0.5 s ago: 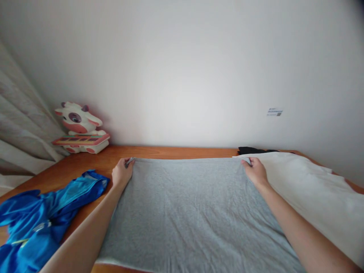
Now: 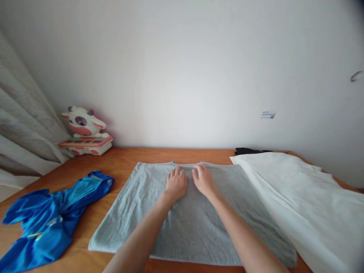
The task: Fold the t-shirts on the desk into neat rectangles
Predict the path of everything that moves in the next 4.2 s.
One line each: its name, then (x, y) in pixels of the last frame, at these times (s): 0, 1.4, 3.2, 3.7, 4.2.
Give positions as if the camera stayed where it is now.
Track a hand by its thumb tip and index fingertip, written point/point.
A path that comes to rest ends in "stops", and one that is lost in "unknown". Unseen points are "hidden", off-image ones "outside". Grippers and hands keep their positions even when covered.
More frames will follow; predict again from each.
gray t-shirt: (191, 212) (191, 212) (191, 212) (184, 229) (185, 231)
left hand: (183, 177)/(183, 171) (147, 183)/(147, 174) (100, 234)/(106, 229) (146, 186)/(139, 186) (146, 181)/(145, 185)
right hand: (197, 170)/(195, 167) (225, 179)/(227, 172) (267, 252)/(261, 248) (224, 193)/(228, 188) (240, 193)/(241, 186)

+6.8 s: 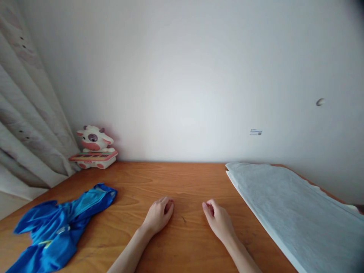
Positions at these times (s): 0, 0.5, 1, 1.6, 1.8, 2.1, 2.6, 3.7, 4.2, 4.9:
blue marathon t-shirt: (63, 224) (63, 224) (63, 224) (63, 224) (65, 220) (110, 206) (194, 204) (186, 210) (188, 211) (192, 212)
left hand: (172, 205)/(174, 206) (170, 208)/(174, 210) (167, 209)/(171, 209) (131, 208)/(132, 199) (97, 215)/(86, 209) (127, 209)/(125, 202) (196, 218)/(198, 207) (154, 185)/(162, 196) (172, 198)/(171, 204) (185, 216)/(191, 203)
right hand: (203, 203)/(205, 211) (202, 205)/(205, 212) (204, 207)/(205, 211) (202, 213)/(205, 211) (201, 213)/(204, 212) (201, 212)/(202, 212) (199, 206)/(201, 203) (218, 195)/(218, 203) (210, 203)/(211, 202) (200, 217)/(195, 211)

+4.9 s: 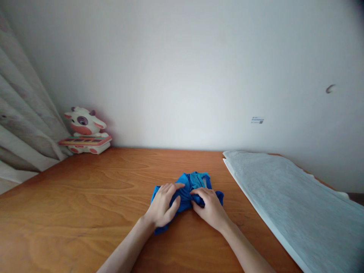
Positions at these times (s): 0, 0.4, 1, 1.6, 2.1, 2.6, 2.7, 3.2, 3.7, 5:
blue marathon t-shirt: (187, 196) (183, 206) (189, 206) (186, 211) (189, 222) (190, 220) (191, 219) (189, 221) (181, 213) (176, 212)
left hand: (179, 199)/(186, 188) (175, 192)/(174, 199) (175, 194)/(173, 198) (174, 198)/(178, 192) (181, 217)/(186, 195) (171, 194)/(174, 181) (171, 194)/(174, 185) (176, 196)/(174, 184) (147, 171)/(145, 169) (189, 213)/(190, 199)
right hand: (194, 201)/(190, 195) (210, 185)/(207, 181) (206, 195)/(207, 186) (203, 190)/(207, 182) (201, 196)/(201, 188) (219, 178)/(215, 178) (222, 176)/(220, 176) (203, 195)/(203, 195) (232, 177)/(226, 178) (200, 186)/(198, 191)

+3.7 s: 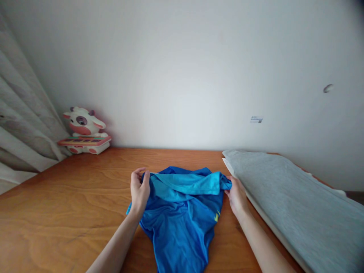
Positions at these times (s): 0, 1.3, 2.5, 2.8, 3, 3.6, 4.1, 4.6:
blue marathon t-shirt: (181, 212) (177, 211) (178, 200) (178, 199) (174, 192) (182, 193) (188, 220) (188, 216)
left hand: (147, 170)/(145, 169) (188, 212)/(190, 198) (170, 191)/(170, 182) (168, 190)/(170, 191) (158, 178)/(160, 179) (154, 171)/(160, 175) (176, 211)/(179, 205) (152, 180)/(152, 173)
right hand: (231, 176)/(225, 177) (200, 186)/(197, 190) (205, 188)/(213, 176) (205, 191)/(208, 191) (220, 176)/(221, 177) (200, 190)/(200, 181) (191, 203)/(192, 179) (217, 177)/(217, 175)

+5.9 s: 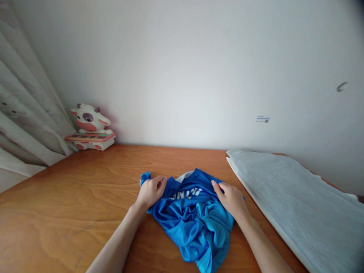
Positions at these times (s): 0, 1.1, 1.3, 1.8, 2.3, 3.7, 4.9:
blue marathon t-shirt: (192, 214) (192, 215) (193, 213) (192, 217) (191, 203) (192, 214) (194, 217)
left hand: (163, 181)/(167, 184) (160, 179)/(163, 175) (156, 174)/(158, 170) (148, 201)/(148, 201) (163, 174)/(162, 172) (161, 180)/(157, 178) (162, 191)/(166, 184)
right hand: (213, 183)/(213, 191) (213, 190)/(209, 181) (219, 181)/(217, 181) (221, 199)/(223, 205) (219, 178)/(215, 177) (211, 187)/(212, 179) (213, 196)/(204, 189)

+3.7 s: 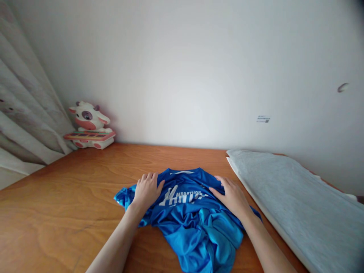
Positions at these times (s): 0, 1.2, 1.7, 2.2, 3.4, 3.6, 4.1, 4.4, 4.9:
blue marathon t-shirt: (193, 214) (195, 217) (195, 215) (192, 202) (189, 192) (188, 191) (187, 191) (187, 191) (186, 193)
left hand: (162, 179)/(158, 177) (163, 191)/(168, 183) (152, 189)/(153, 190) unknown
right hand: (213, 187)/(214, 179) (215, 196)/(205, 189) (221, 192)/(220, 192) (207, 163)/(206, 159) (198, 166)/(202, 158) (196, 165)/(200, 158) (200, 161)/(202, 161) (203, 182)/(205, 187) (204, 201)/(204, 199)

